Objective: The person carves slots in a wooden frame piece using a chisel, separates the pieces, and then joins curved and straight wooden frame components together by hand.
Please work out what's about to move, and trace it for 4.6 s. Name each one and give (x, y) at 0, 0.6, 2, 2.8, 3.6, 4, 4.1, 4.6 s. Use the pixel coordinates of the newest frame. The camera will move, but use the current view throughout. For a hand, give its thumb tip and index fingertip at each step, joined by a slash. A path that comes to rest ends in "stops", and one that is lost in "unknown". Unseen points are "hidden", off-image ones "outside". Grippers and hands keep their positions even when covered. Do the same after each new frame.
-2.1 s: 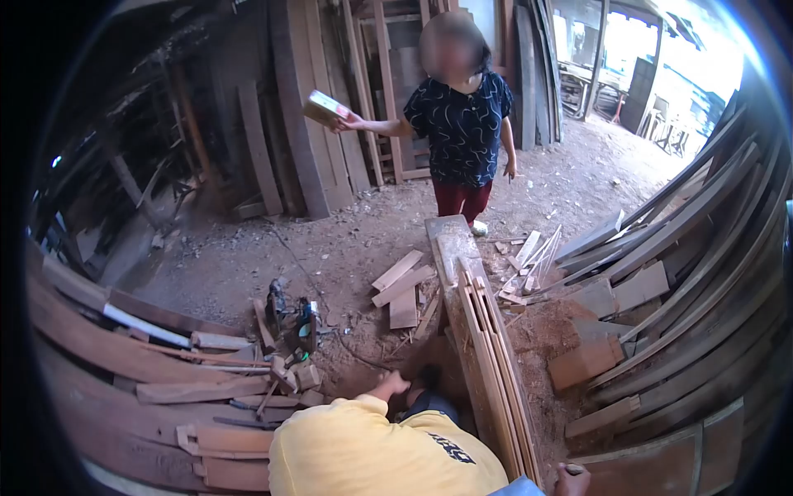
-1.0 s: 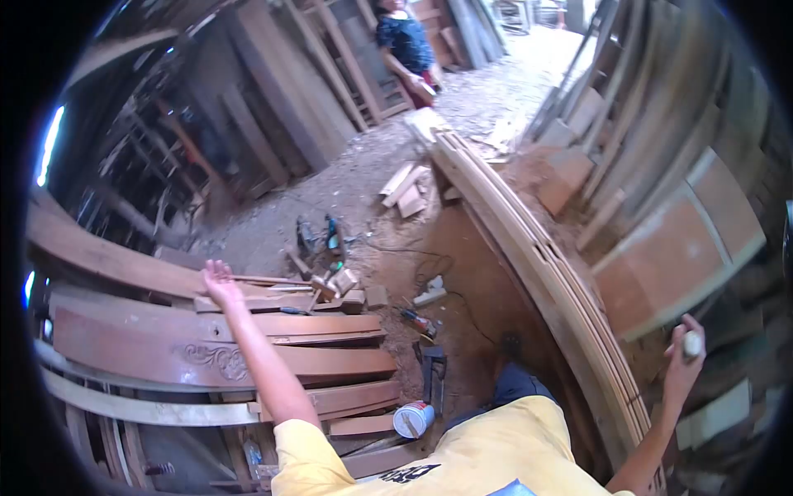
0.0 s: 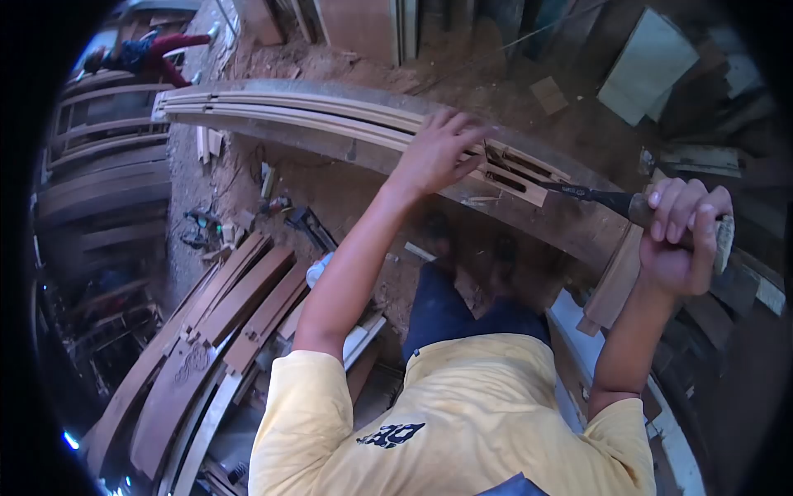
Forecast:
wood-handled chisel: (626, 206) (614, 190) hidden (508, 158) (547, 174) (569, 136) (572, 150) (579, 181)
left hand: (478, 155)/(486, 133) (383, 74)/(389, 55) unknown
right hand: (707, 214)/(698, 225) (691, 222)/(684, 219) unknown

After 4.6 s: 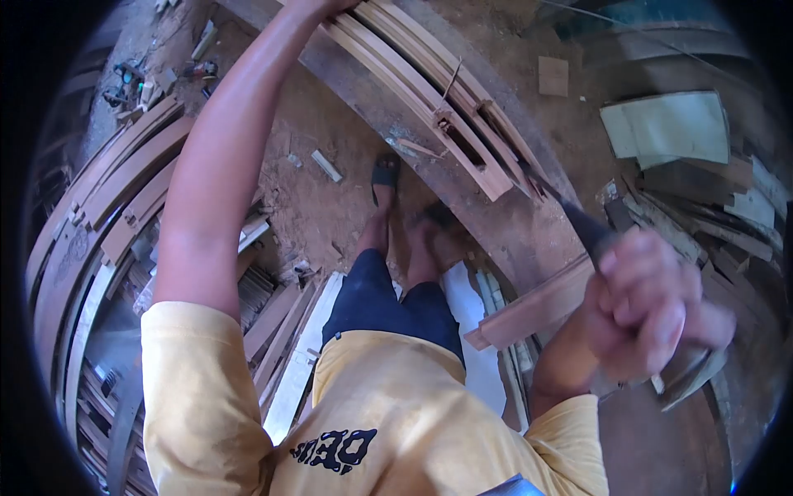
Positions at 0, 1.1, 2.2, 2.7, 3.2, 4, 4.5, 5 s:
wood-handled chisel: (597, 242) (599, 261) (631, 206) hidden hidden (479, 78) (485, 99) (654, 316)
right hand: (680, 334)/(660, 332) (648, 315)/(639, 318) (744, 329)/(736, 242) unknown

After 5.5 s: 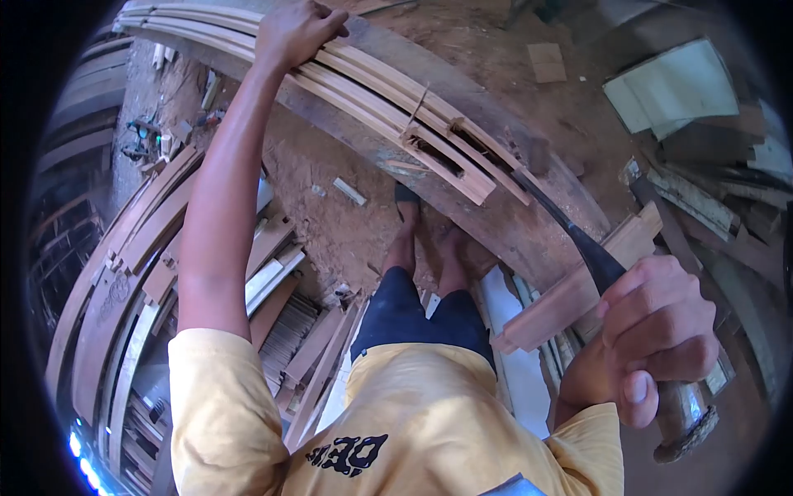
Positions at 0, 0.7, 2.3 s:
wood-handled chisel: (605, 269) (552, 219) (543, 246)
left hand: (340, 20)/(338, 29) (343, 15)/(332, 33) (355, 9)/(327, 34)
right hand: (628, 386)/(646, 364) (597, 328)/(624, 309) (646, 326)/(634, 316)

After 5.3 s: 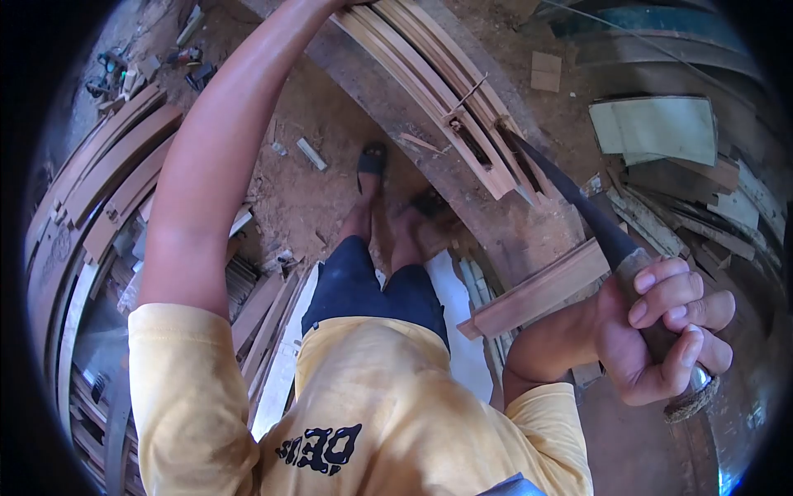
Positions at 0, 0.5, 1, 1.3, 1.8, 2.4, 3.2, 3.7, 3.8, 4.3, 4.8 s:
wood-handled chisel: hidden hidden (584, 108) (458, 47) (542, 90) (565, 146) (642, 249) (629, 302) (608, 283) (640, 257) (611, 234)

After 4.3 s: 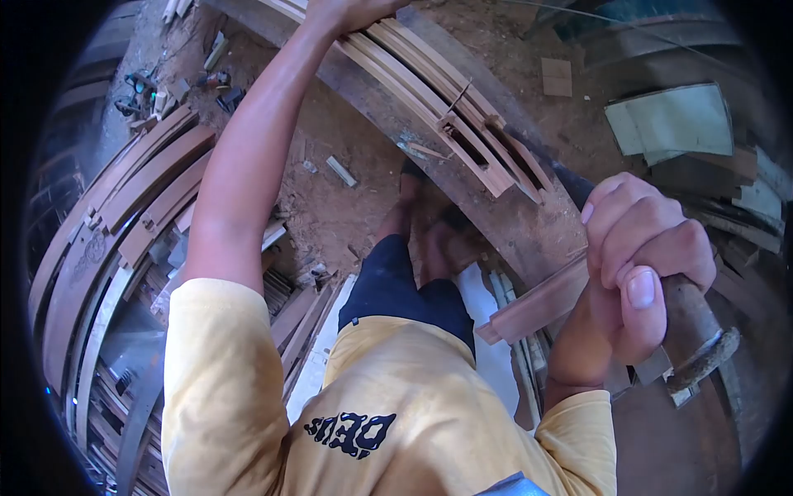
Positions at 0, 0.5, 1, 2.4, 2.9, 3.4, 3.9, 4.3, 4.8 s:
wood-handled chisel: (595, 211) (578, 202) (586, 237) (573, 222) (583, 238) (581, 244) (578, 239) (563, 225) (560, 220)
right hand: (640, 280)/(645, 274) (614, 267)/(617, 265) (632, 290)/(626, 284) (616, 287)/(619, 247) (613, 289)/(624, 257) (610, 283)/(616, 263) (616, 280)/(611, 264) (587, 254)/(586, 241) (584, 255)/(588, 238)

